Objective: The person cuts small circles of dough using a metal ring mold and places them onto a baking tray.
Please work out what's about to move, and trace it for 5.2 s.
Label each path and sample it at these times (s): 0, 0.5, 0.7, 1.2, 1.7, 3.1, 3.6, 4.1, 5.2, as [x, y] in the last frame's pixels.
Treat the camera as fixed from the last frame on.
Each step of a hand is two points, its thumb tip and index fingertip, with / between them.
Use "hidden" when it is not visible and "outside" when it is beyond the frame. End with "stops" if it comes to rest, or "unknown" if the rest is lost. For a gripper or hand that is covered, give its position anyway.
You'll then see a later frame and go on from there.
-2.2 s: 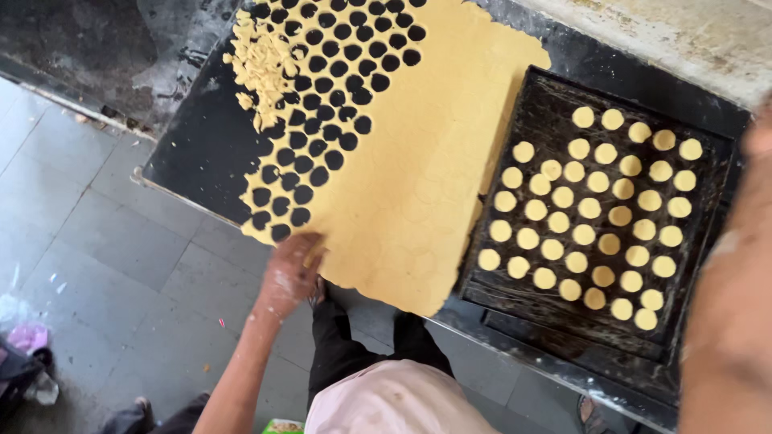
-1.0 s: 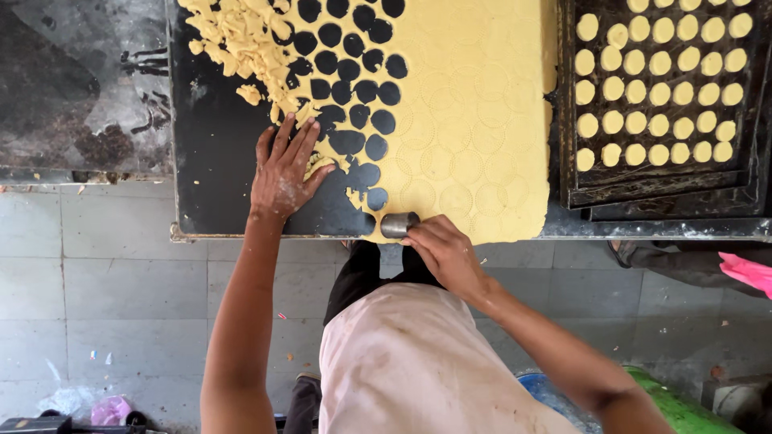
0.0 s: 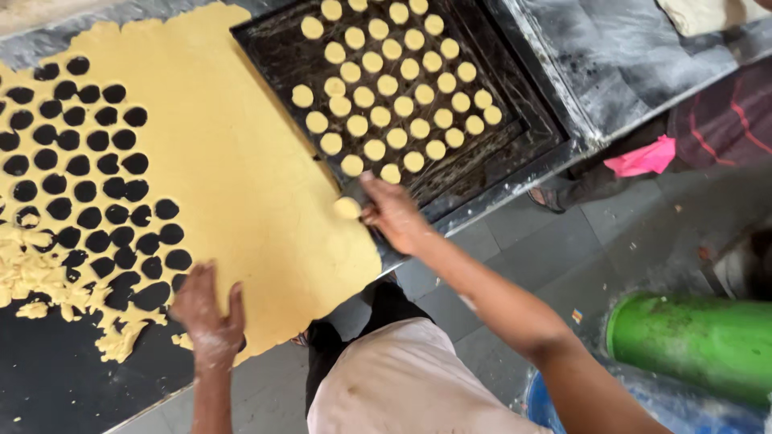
metal ring cutter: [356, 193] [331, 62] [380, 29] [454, 101] [429, 130] [345, 31] [261, 221] [194, 274] [187, 258]
yellow dough scraps: [121, 338] [121, 338] [121, 338] [121, 338] [121, 338] [105, 322] [100, 312] [79, 316] [75, 323]
small dough circle: [347, 209] [322, 72] [307, 72] [289, 70] hidden [278, 59] stops
left hand: [237, 285]/[205, 267] [320, 109]/[284, 69] [317, 83]/[293, 30] [346, 87]/[321, 56] [332, 84]/[305, 45] [164, 310]/[105, 319] [166, 312]/[104, 316] [138, 323]/[89, 322] [148, 321]/[94, 323]
right hand: [362, 178]/[358, 195] [342, 50]/[340, 57] [395, 28]/[381, 43] [468, 92]/[458, 108] [441, 125]/[435, 139] [352, 25]/[352, 50] [283, 220]/[280, 218] [209, 282]/[202, 280] [212, 267]/[197, 260]

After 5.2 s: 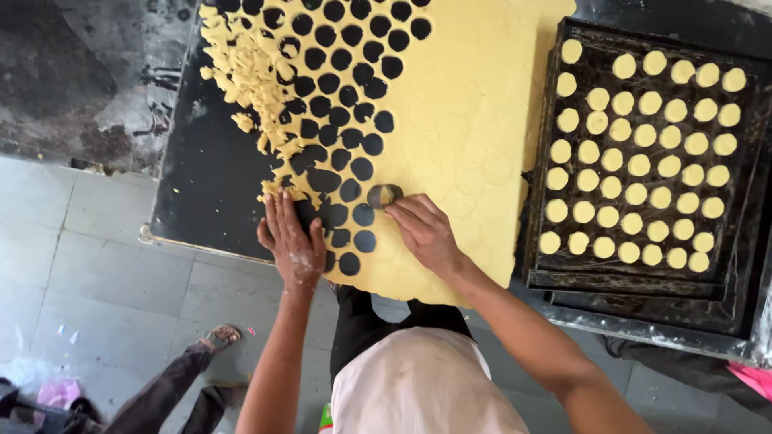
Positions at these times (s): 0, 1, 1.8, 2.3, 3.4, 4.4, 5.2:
metal ring cutter: [384, 197] [708, 44] [726, 228] [733, 243] hidden outside outside
black baking tray: [642, 163] [642, 163] [636, 151] [638, 168] [619, 136] outside outside
yellow dough scraps: [280, 188] [311, 201] stops
small dough circle: [566, 84] [566, 84] [566, 84] [554, 71] [503, 0] outside outside
small dough circle: [572, 51] [572, 51] [572, 51] [562, 37] outside outside outside
small dough circle: hidden [615, 34] [615, 34] [593, 45] outside outside outside
left hand: [317, 218]/[284, 193] [560, 120]/[591, 83] [561, 143]/[550, 104] [511, 183]/[507, 168] [470, 171]/[455, 156] outside outside
right hand: [395, 217]/[391, 205] [728, 63]/[692, 71] [765, 222]/[753, 213] [708, 177]/[696, 171] [666, 107]/[651, 110] outside outside

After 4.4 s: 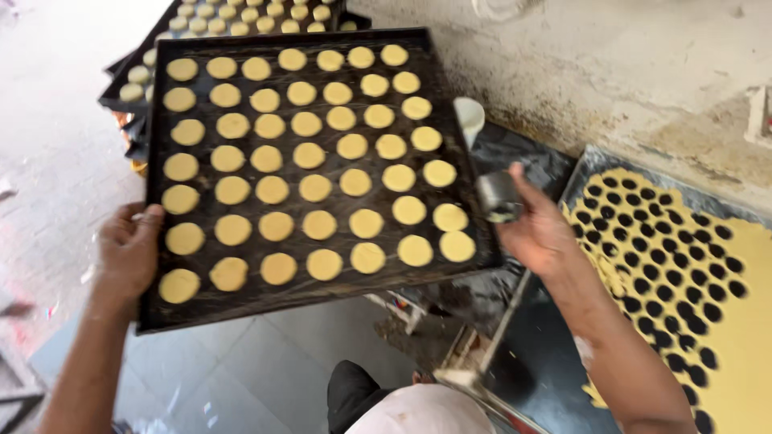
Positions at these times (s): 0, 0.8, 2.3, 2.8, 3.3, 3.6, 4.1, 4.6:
metal ring cutter: [499, 197] [371, 113] [546, 315] [550, 332] [554, 314] [615, 320] outside outside
black baking tray: [311, 175] [241, 18] [241, 18] [241, 18] hidden hidden hidden hidden
small dough circle: [180, 99] outside hidden hidden hidden hidden hidden hidden
small dough circle: [182, 69] outside hidden hidden hidden hidden hidden hidden
small dough circle: [222, 68] outside hidden hidden hidden hidden hidden hidden
left hand: [160, 206]/[162, 206] [178, 9]/[171, 0] [514, 332]/[511, 286] [521, 317]/[514, 280] [508, 292]/[500, 251] [504, 293]/[500, 243] [507, 279]/[502, 236] [534, 274]/[535, 242]
right hand: [523, 170]/[510, 170] [395, 93]/[379, 99] [563, 326]/[562, 317] [568, 337]/[563, 329] [570, 323]/[563, 318] [625, 334]/[621, 331] outside outside

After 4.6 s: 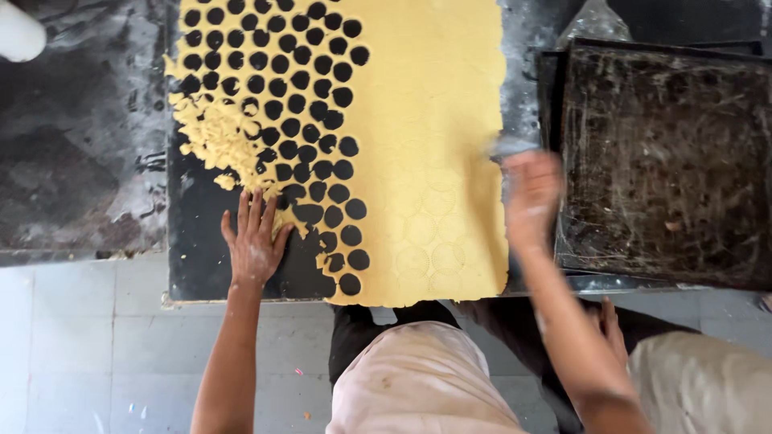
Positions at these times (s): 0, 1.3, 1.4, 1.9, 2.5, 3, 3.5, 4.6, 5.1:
metal ring cutter: [511, 148] [619, 232] [671, 234] [530, 195] [396, 148] [631, 196] [372, 129] [477, 142] [347, 101]
yellow dough scraps: [287, 221] [287, 221] [287, 221] [287, 221] [289, 208] [277, 220] [275, 222] [274, 219] [261, 211]
left hand: [291, 225]/[270, 194] [566, 261]/[574, 222] [594, 253]/[616, 211] [502, 245]/[500, 215] [328, 217]/[300, 194] [354, 206]/[330, 173] [321, 225]/[296, 196] [316, 219]/[291, 194] [301, 218]/[276, 191]
right hand: [522, 163]/[522, 165] [653, 233]/[643, 237] [686, 239]/[670, 241] [545, 216]/[542, 208] [402, 139]/[402, 145] [648, 205]/[635, 205] [382, 154]/[370, 142] [481, 158]/[484, 157] [349, 110]/[350, 110]

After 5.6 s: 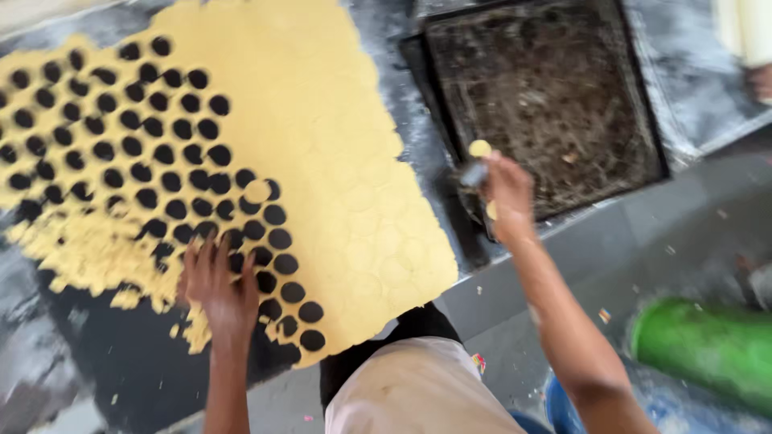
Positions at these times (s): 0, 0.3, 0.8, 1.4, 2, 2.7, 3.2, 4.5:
metal ring cutter: [474, 175] [533, 188] [578, 196] [349, 171] [270, 154] [509, 79] [217, 130] [296, 154]
small dough circle: [257, 190] [293, 183] [495, 125] [477, 116] stops
left hand: [248, 257]/[225, 241] [302, 191]/[282, 174] [491, 124]/[503, 111] [268, 244]/[250, 232] [237, 290]/[199, 274] [263, 272]/[221, 256] [237, 282]/[197, 263] [252, 275]/[208, 254]
right hand: [492, 158]/[480, 164] [553, 173]/[541, 190] [601, 183]/[585, 198] [370, 186]/[359, 173] [278, 146]/[272, 147] [523, 77]/[516, 91] [238, 143]/[215, 134] [316, 170]/[304, 164]

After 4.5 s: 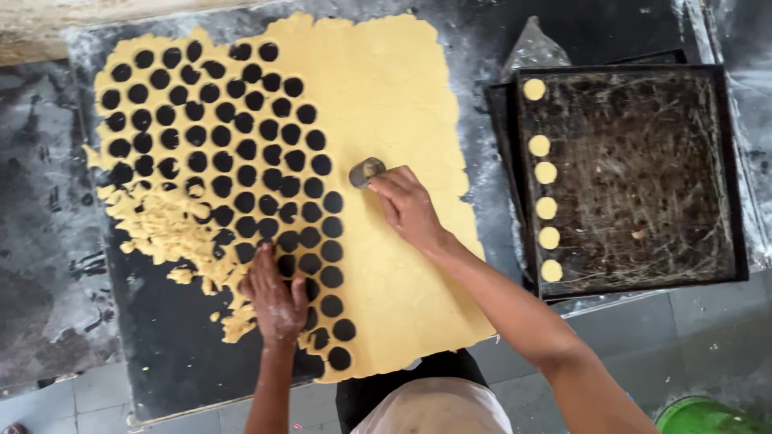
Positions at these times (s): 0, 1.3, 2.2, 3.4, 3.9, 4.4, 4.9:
metal ring cutter: [367, 172] [637, 167] [324, 143] [644, 247] [338, 130] [366, 141] [662, 243]
left hand: [298, 276]/[263, 246] [540, 127]/[544, 75] [297, 245]/[263, 219] [586, 256]/[609, 224] [304, 240]/[276, 217] [304, 231]/[278, 205] [596, 252]/[627, 211]
right hand: [381, 191]/[373, 183] [659, 172]/[635, 175] [339, 160]/[324, 150] [654, 246]/[651, 253] [355, 157]/[342, 141] [369, 121]/[368, 128] [676, 243]/[662, 255]

